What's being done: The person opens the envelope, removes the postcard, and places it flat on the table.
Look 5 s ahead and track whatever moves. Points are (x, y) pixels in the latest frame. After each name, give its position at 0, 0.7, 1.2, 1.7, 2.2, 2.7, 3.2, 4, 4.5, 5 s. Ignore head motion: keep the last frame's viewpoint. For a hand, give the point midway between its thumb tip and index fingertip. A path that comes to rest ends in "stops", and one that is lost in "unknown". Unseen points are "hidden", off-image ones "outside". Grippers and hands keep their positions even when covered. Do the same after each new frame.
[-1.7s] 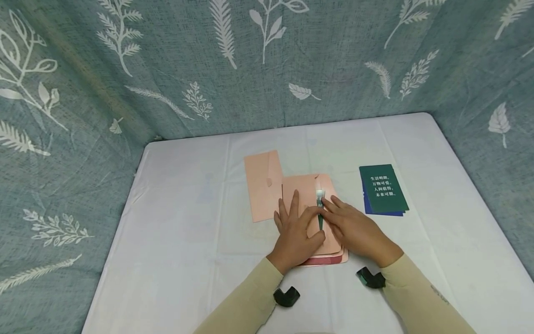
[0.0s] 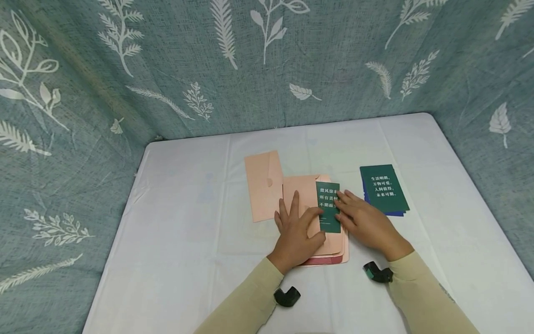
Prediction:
green postcard with horizontal white text: (329, 207) (332, 204) (333, 204) (333, 203) (333, 203) (333, 202) (335, 201) (340, 198) (347, 194) (356, 190)
right hand: (323, 208) (329, 205) (331, 201) (346, 186) (338, 194) (333, 199) (336, 197) (343, 194) (350, 191) (360, 188)

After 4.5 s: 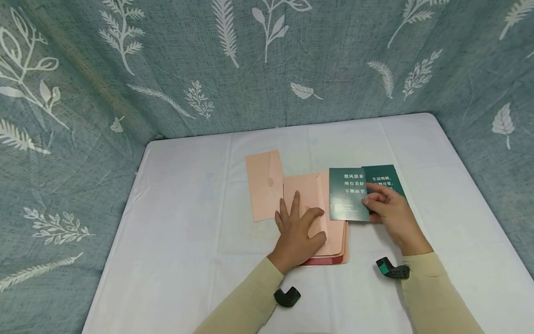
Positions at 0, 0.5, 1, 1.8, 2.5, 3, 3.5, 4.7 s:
green postcard with horizontal white text: (348, 194) (357, 190) (368, 187) (379, 188) stops
right hand: (351, 191) (361, 188) (371, 185) (385, 183) (378, 181) (338, 193) (323, 206) (322, 208)

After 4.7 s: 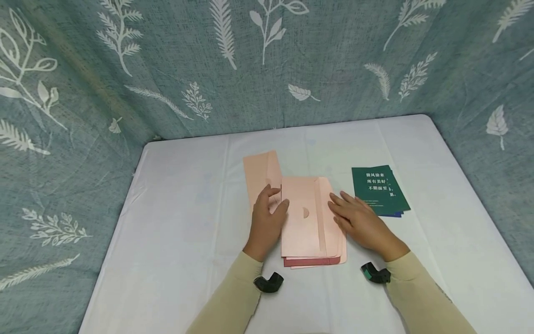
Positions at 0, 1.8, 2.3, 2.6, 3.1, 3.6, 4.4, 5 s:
pink envelope: (263, 183) (284, 175) (282, 175) (279, 179) (272, 182) (245, 169) (286, 193) (303, 211)
left hand: (273, 194) (252, 189) (268, 189) (268, 193) (252, 192) (226, 187) (260, 206) (273, 216)

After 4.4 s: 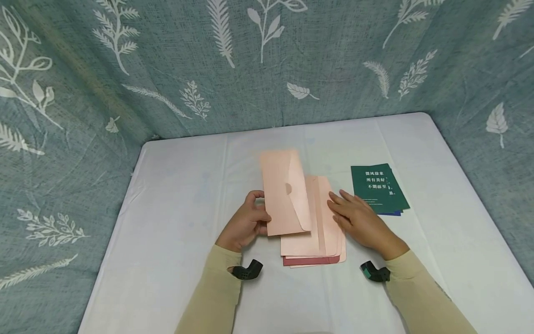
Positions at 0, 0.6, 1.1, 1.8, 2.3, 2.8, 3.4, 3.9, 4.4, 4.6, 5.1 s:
pink envelope: (285, 192) (302, 210) (308, 213) stops
left hand: (259, 205) (272, 215) (272, 215) (292, 219) (292, 220) unknown

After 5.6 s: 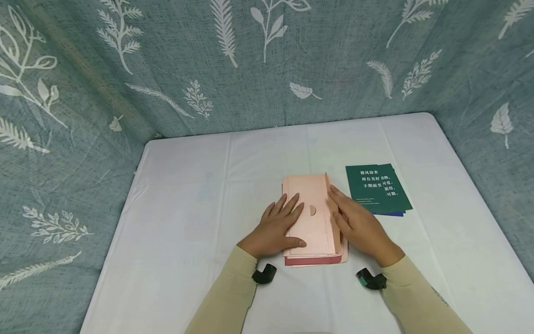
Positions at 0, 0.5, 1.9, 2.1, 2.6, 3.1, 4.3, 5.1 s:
left hand: (294, 221) (293, 219) (307, 214) (307, 214) (305, 211) (306, 211) (311, 218) (310, 217)

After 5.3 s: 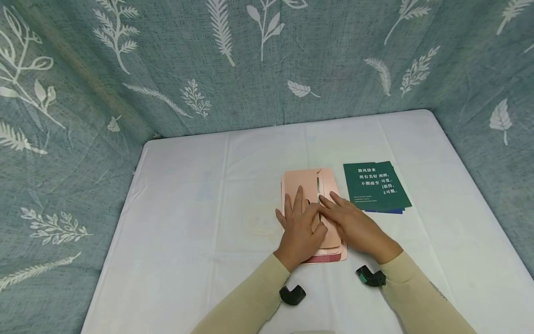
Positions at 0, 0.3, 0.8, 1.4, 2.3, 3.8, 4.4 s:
green postcard with sideways white text: (319, 198) (319, 199) (320, 199) (321, 201) (325, 203) (330, 201) (332, 199)
right hand: (310, 211) (311, 212) (312, 212) (313, 213) (319, 212) (328, 208) (332, 206)

